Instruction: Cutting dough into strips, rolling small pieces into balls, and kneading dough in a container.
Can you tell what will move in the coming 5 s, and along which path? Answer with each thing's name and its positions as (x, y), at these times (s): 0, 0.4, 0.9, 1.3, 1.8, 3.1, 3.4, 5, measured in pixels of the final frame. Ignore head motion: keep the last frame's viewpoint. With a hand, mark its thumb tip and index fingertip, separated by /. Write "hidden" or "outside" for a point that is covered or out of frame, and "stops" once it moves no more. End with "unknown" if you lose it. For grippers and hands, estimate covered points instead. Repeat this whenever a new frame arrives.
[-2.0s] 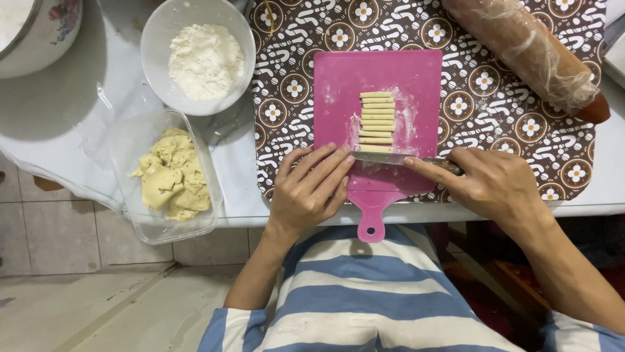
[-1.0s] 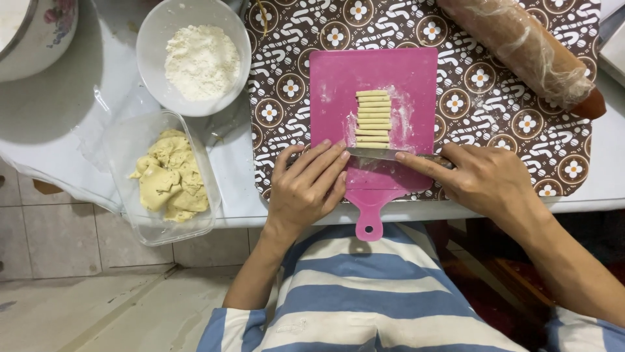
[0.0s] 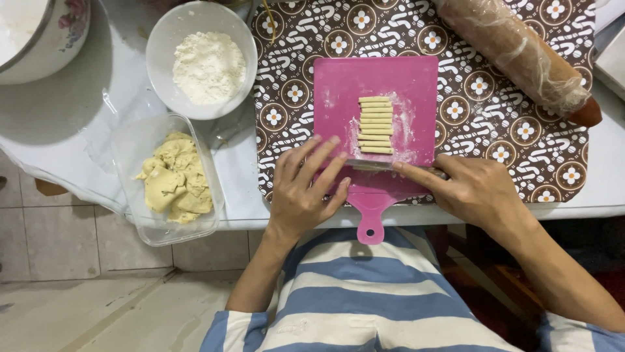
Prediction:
wooden-handled knife: (402, 167) (462, 82) (449, 88) (448, 90) (450, 81) (357, 40) stops
plastic-wrapped rolling pin: (514, 52) (514, 52) (514, 52) (514, 52) (514, 52) (499, 34) (480, 20) (459, 19)
pink cutting board: (375, 128) (375, 128) (375, 128) (375, 128) (375, 128) (375, 128) (375, 128) (357, 139)
small dough scrap: (369, 169) (376, 167) (259, 171) (170, 175) hidden hidden hidden hidden
left hand: (348, 176)/(343, 154) (371, 177)/(371, 163) (329, 170)/(340, 157) (167, 184)/(169, 171) (219, 190)/(175, 170) (209, 179)/(172, 166) (217, 180)/(165, 164) (340, 231)/(390, 210)
right hand: (440, 169)/(399, 166) (477, 117)/(468, 84) (468, 116)/(457, 89) (463, 115)/(454, 91) (479, 126)/(449, 78) (465, 51)/outside (447, 42)/outside unknown

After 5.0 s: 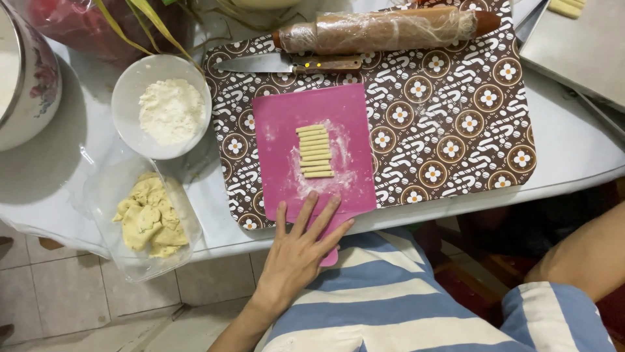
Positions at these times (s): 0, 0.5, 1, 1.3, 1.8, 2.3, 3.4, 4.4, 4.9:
pink cutting board: (314, 154) (283, 158) (282, 158) (280, 158) stops
metal baking tray: (584, 51) (510, 90) (465, 114) (445, 124) (440, 127) (439, 128) (425, 129) stops
dough strip: (310, 128) (310, 128) (310, 128) (310, 128) (310, 128) (310, 128) (253, 142) (338, 168) (349, 167)
left hand: (312, 243)/(351, 216) (286, 249)/(326, 217) (291, 247)/(324, 219) (289, 249)/(322, 219) (318, 271)/(303, 215) (276, 197)/(259, 166) (263, 142)/(258, 140) (338, 176)/(346, 169) (359, 203)/(348, 171)

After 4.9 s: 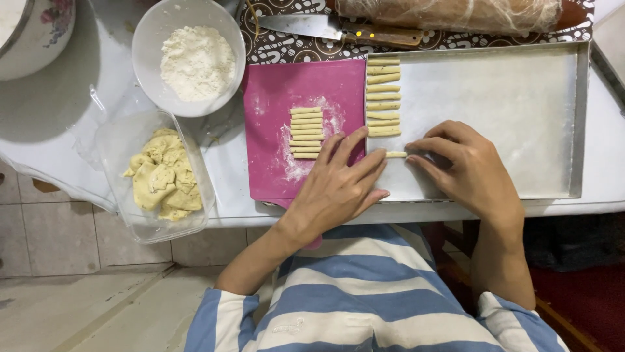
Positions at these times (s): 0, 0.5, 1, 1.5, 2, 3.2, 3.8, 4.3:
dough strip: (393, 154) (385, 149) (385, 144) stops
left hand: (389, 193)/(383, 158) (387, 185)/(378, 155) (387, 181)/(376, 151) (387, 179)/(376, 148) (385, 178)/(377, 149) (374, 169)/(367, 132) (296, 120)/(296, 110) (298, 116)/(295, 116)
right hand: (409, 159)/(408, 146) (400, 151)/(399, 147) (399, 144)/(398, 141) (402, 142)/(400, 140) (406, 144)/(405, 140) (405, 145)/(406, 140) (418, 143)/(417, 139) (415, 145)/(414, 139)

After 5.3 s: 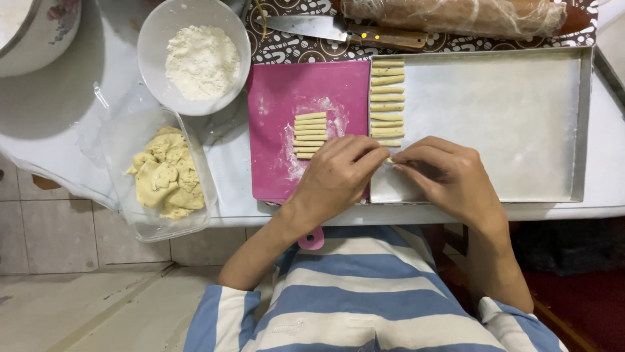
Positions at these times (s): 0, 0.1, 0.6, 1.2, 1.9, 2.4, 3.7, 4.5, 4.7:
dough strip: (311, 115) (311, 115) (311, 115) (311, 115) (311, 115) (311, 115) (315, 118) (391, 158) (390, 160)
left hand: (379, 159)/(387, 157) (377, 157)/(384, 155) (386, 183)/(379, 166) (385, 175)/(379, 156) (383, 174)/(377, 156) (382, 171)/(377, 153) (306, 126)/(302, 122) (388, 172)/(395, 163) (389, 168)/(396, 168)
right hand: (396, 165)/(392, 158) (396, 164)/(394, 158) (405, 166)/(406, 158) (397, 156)/(401, 150) (401, 153)/(403, 147) (402, 152)/(398, 143) (409, 155)/(406, 144) (397, 179)/(396, 157) (396, 183)/(397, 168)

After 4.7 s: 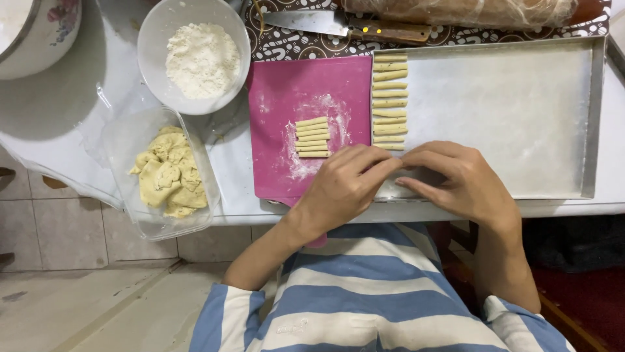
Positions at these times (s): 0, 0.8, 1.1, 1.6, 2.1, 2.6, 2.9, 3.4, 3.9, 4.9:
dough strip: (311, 121) (311, 121) (311, 121) (311, 121) (311, 121) (311, 121) (311, 121) (311, 121) (311, 121) (371, 156)
left hand: (391, 165)/(398, 165) (386, 171)/(391, 167) (387, 186)/(383, 170) (389, 183)/(382, 163) (387, 180)/(383, 158) (386, 179)/(385, 159) (387, 178)/(383, 158) (387, 178)/(382, 157) (301, 133)/(299, 112) (359, 161)/(365, 150)
right hand: (398, 180)/(399, 165) (403, 167)/(405, 158) (405, 170)/(409, 162) (399, 157)/(402, 155) (400, 154)/(402, 151) (401, 155)/(402, 151) (401, 154)/(402, 149) (401, 154)/(402, 151) (421, 153)/(425, 149) (398, 176)/(394, 146)

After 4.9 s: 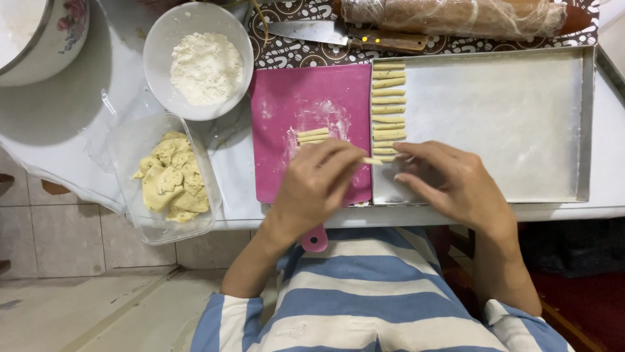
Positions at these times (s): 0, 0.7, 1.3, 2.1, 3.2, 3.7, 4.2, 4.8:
dough strip: (371, 160) (392, 168) (394, 169) (391, 166) stops
left hand: (359, 165)/(365, 154) (377, 171)/(386, 169) (390, 194)/(383, 173) (385, 183)/(381, 171) (381, 185)/(381, 172) (365, 176)/(366, 157) (309, 140)/(309, 130) (316, 138)/(314, 127)
right hand: (397, 180)/(393, 150) (404, 174)/(402, 167) (408, 174)/(410, 170) (404, 169)/(405, 163) (405, 167)/(409, 163) (405, 168)/(409, 164) (417, 163)/(419, 160) (415, 164)/(418, 160)

